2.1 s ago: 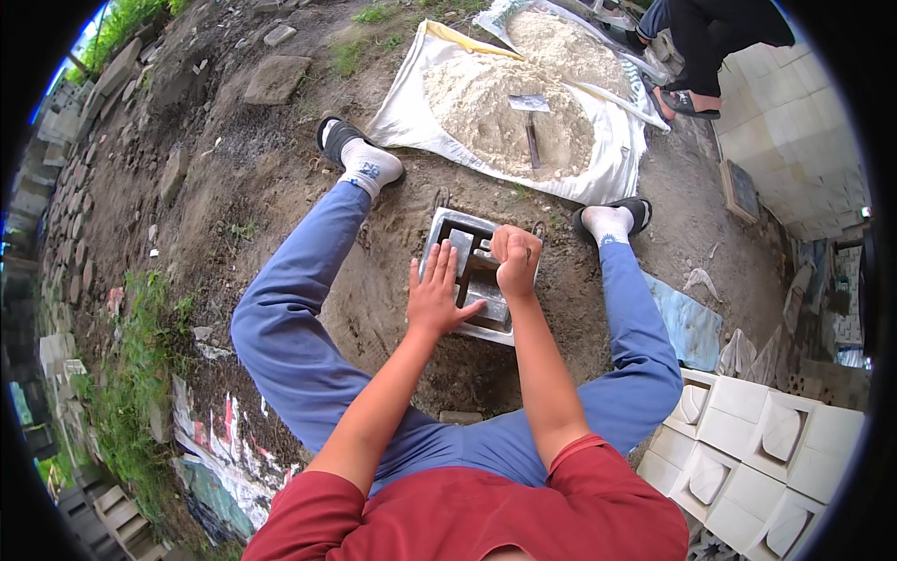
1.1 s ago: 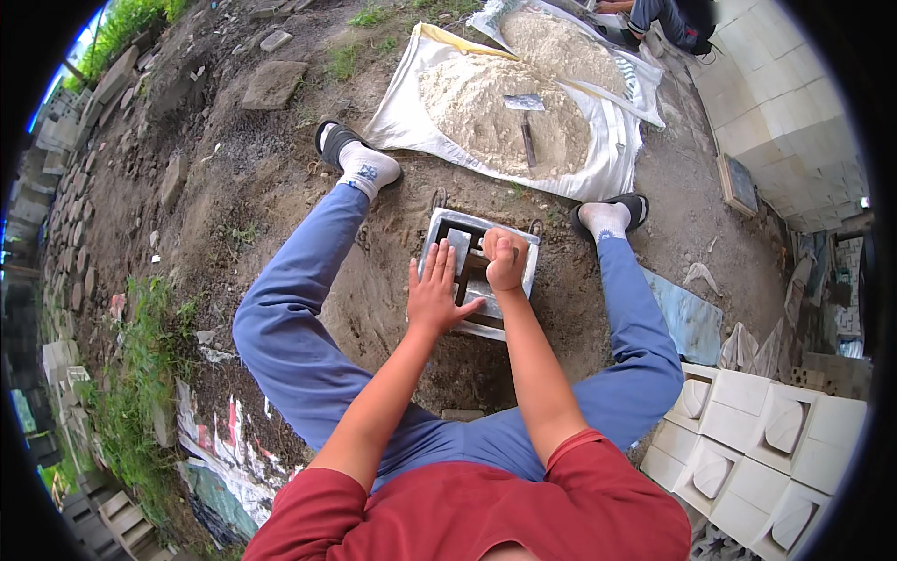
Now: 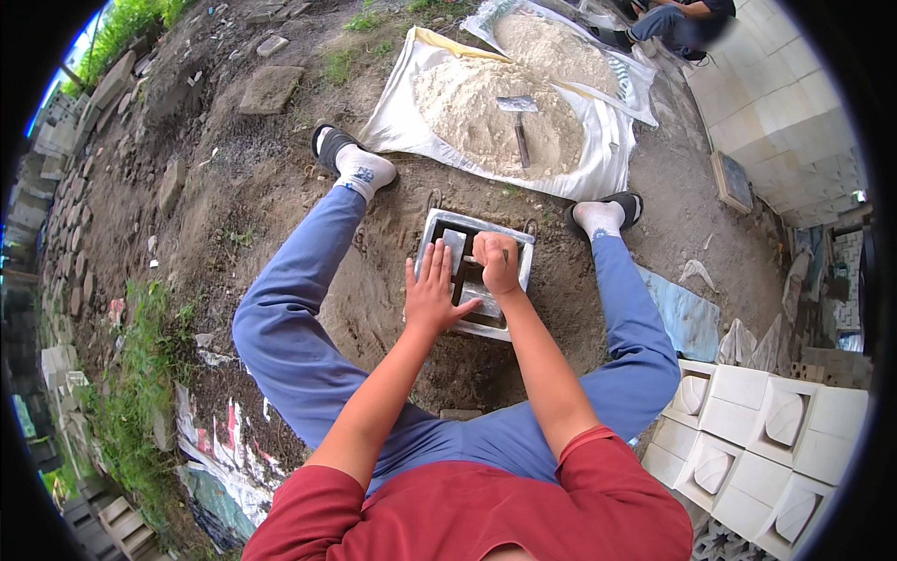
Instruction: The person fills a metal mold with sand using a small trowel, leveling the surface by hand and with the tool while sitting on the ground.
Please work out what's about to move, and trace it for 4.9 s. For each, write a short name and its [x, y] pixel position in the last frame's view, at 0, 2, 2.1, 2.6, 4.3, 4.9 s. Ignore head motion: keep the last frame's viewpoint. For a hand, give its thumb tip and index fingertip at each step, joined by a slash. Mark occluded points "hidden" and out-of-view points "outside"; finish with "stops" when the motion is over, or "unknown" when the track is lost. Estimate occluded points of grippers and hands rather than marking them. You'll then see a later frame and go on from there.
metal tamper bar with block head: [471, 259] [540, 284] [543, 285] [606, 285] [512, 199] [510, 197]
left hand: [479, 300]/[444, 247] [475, 297]/[441, 244] [475, 297]/[441, 244] [469, 287]/[441, 240] [471, 269]/[453, 231] [472, 272]/[457, 235]
right hand: [488, 237]/[491, 261] [571, 252]/[549, 276] [573, 255]/[551, 278] [635, 266]/[597, 284] [536, 201]/[543, 207] [515, 153]/[527, 146]

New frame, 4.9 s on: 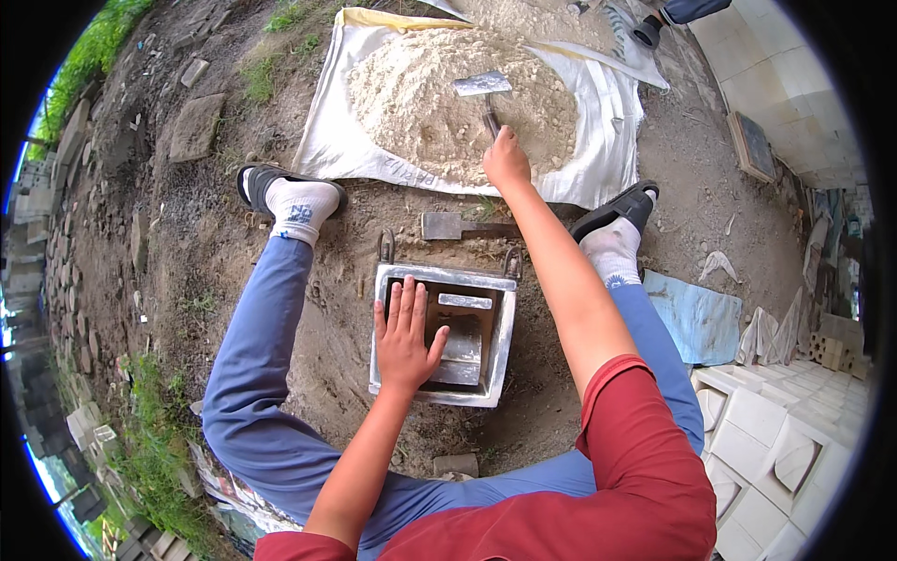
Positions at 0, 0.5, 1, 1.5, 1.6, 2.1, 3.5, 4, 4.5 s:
small square-bladed trowel: [486, 100] [515, 76] [509, 135] [518, 174] [518, 152] [505, 146] [514, 119] [500, 149] [485, 134]
right hand: [484, 149]/[499, 137] [512, 103]/[510, 115] [525, 166]/[532, 155] [525, 194]/[531, 187] [519, 166]/[525, 160] [518, 152]/[525, 149] [526, 135]/[532, 126] [520, 167]/[526, 165] [504, 153]/[510, 150]

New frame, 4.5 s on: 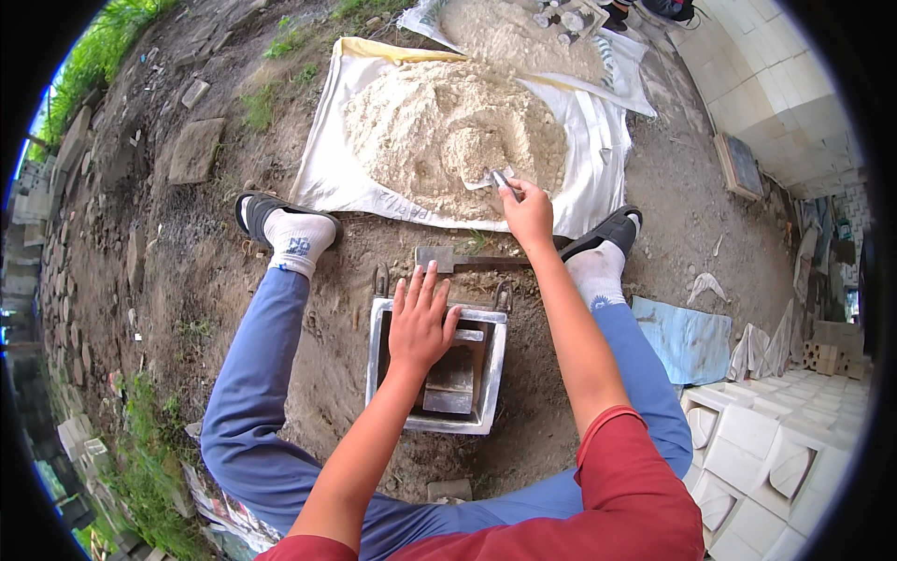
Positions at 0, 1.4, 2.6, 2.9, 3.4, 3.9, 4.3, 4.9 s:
small square-bladed trowel: [486, 170] [500, 169] [494, 364] [477, 373] [449, 363] [440, 358] stops
left hand: [457, 307]/[445, 282] [459, 305]/[442, 273] [369, 348]/[366, 317] [361, 348]/[366, 318] [360, 340]/[379, 310] [370, 339]/[386, 312] [373, 340]/[385, 311] [376, 337]/[379, 299]
right hand: [503, 187]/[510, 185] [518, 192]/[524, 184] [545, 404]/[549, 383] [537, 410]/[538, 387] [509, 382]/[506, 359] [499, 371]/[493, 350] [492, 369]/[487, 348] [489, 369]/[483, 350]

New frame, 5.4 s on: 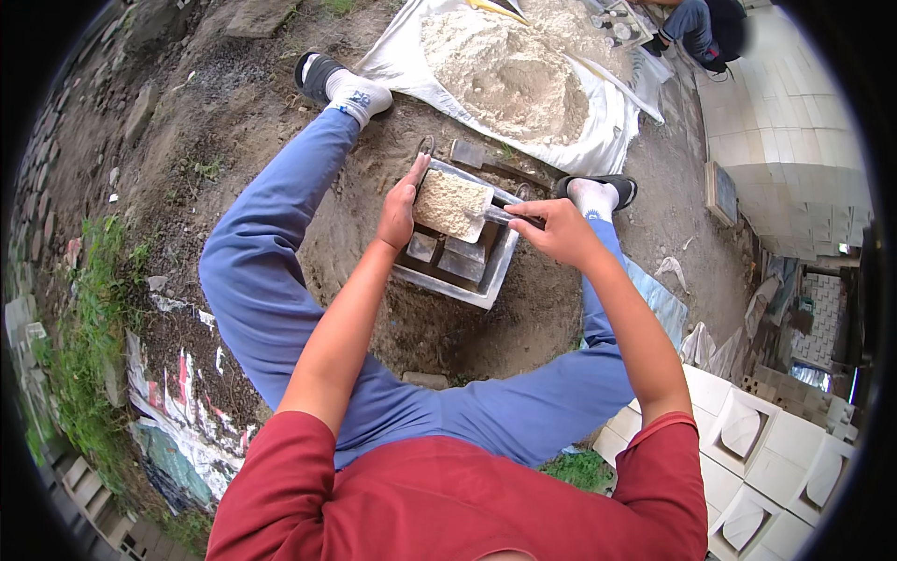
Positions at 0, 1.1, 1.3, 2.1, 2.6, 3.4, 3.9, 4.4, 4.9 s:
small square-bladed trowel: [467, 208] [459, 225] [459, 229] [459, 242] [455, 244] [453, 254] [453, 254] [458, 245] [464, 233]
left hand: [412, 183]/[422, 155] [406, 185]/[421, 157] [404, 190]/[421, 163] [406, 209]/[420, 176] [393, 217]/[407, 184] stops
right hand: [514, 224]/[509, 211] [506, 237]/[502, 223] [506, 241]/[501, 226] [502, 259]/[498, 242] [501, 263]/[496, 247] [502, 271]/[497, 253] [502, 272]/[497, 255] [504, 264]/[500, 248] [506, 251]/[503, 235]

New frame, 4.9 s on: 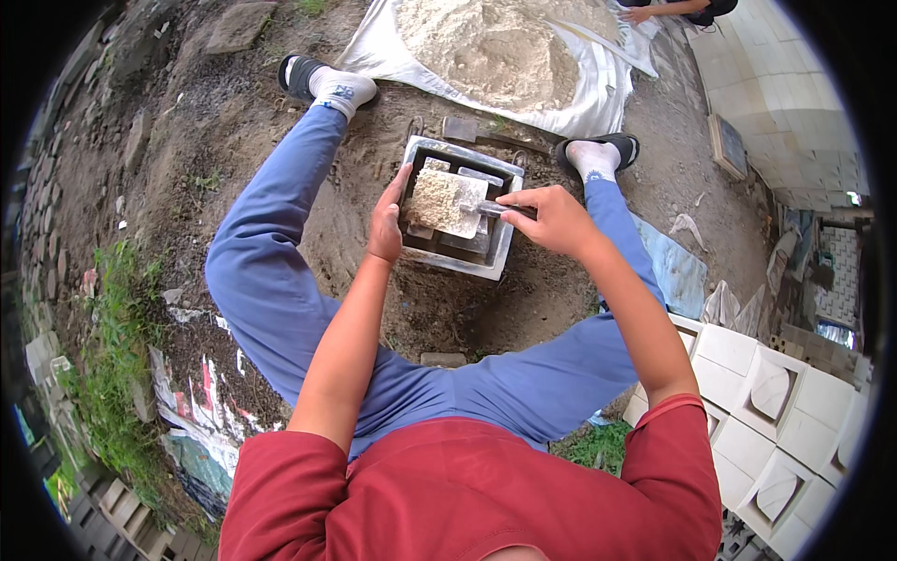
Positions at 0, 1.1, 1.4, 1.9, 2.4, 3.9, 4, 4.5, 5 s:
small square-bladed trowel: [462, 205] [471, 208] [472, 211] [481, 201] [459, 206] [449, 192] stops
right hand: [507, 217]/[502, 202] [525, 223]/[520, 208] [526, 232]/[522, 218] [526, 229]/[527, 215] [483, 246]/[485, 234] [447, 223]/[461, 212] [444, 221]/[457, 210] [444, 216]/[460, 205] [444, 214]/[460, 203]

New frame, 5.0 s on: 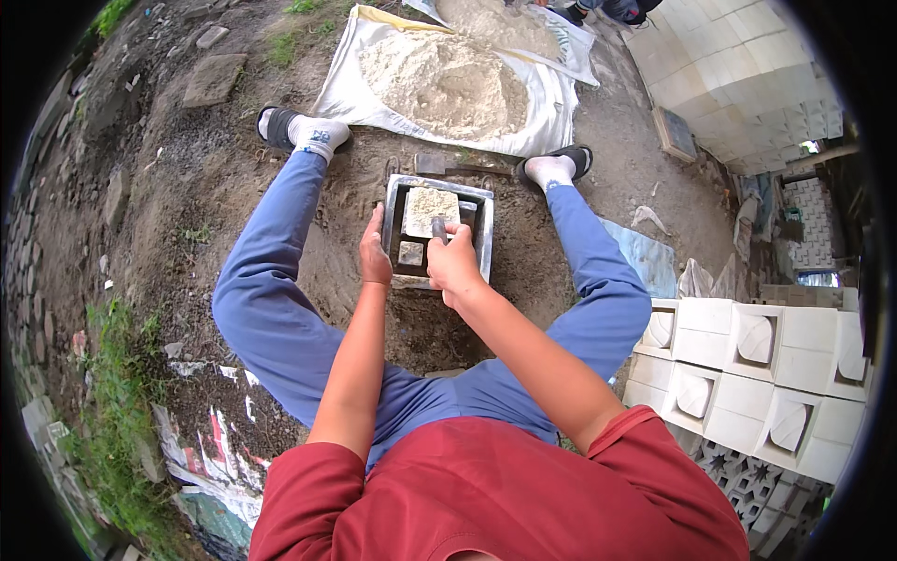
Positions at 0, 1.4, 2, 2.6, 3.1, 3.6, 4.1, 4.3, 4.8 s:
small square-bladed trowel: [433, 220] [446, 245] [428, 276] [433, 274] [435, 277] [442, 272] [446, 274] [443, 274] [462, 272]
right hand: [430, 240]/[441, 229] [454, 284]/[459, 269] [431, 306]/[441, 291] [434, 303]/[447, 286] [435, 300]/[446, 286] [442, 296]/[453, 281] [448, 295]/[455, 281] [445, 293]/[451, 280] [472, 295]/[475, 283]

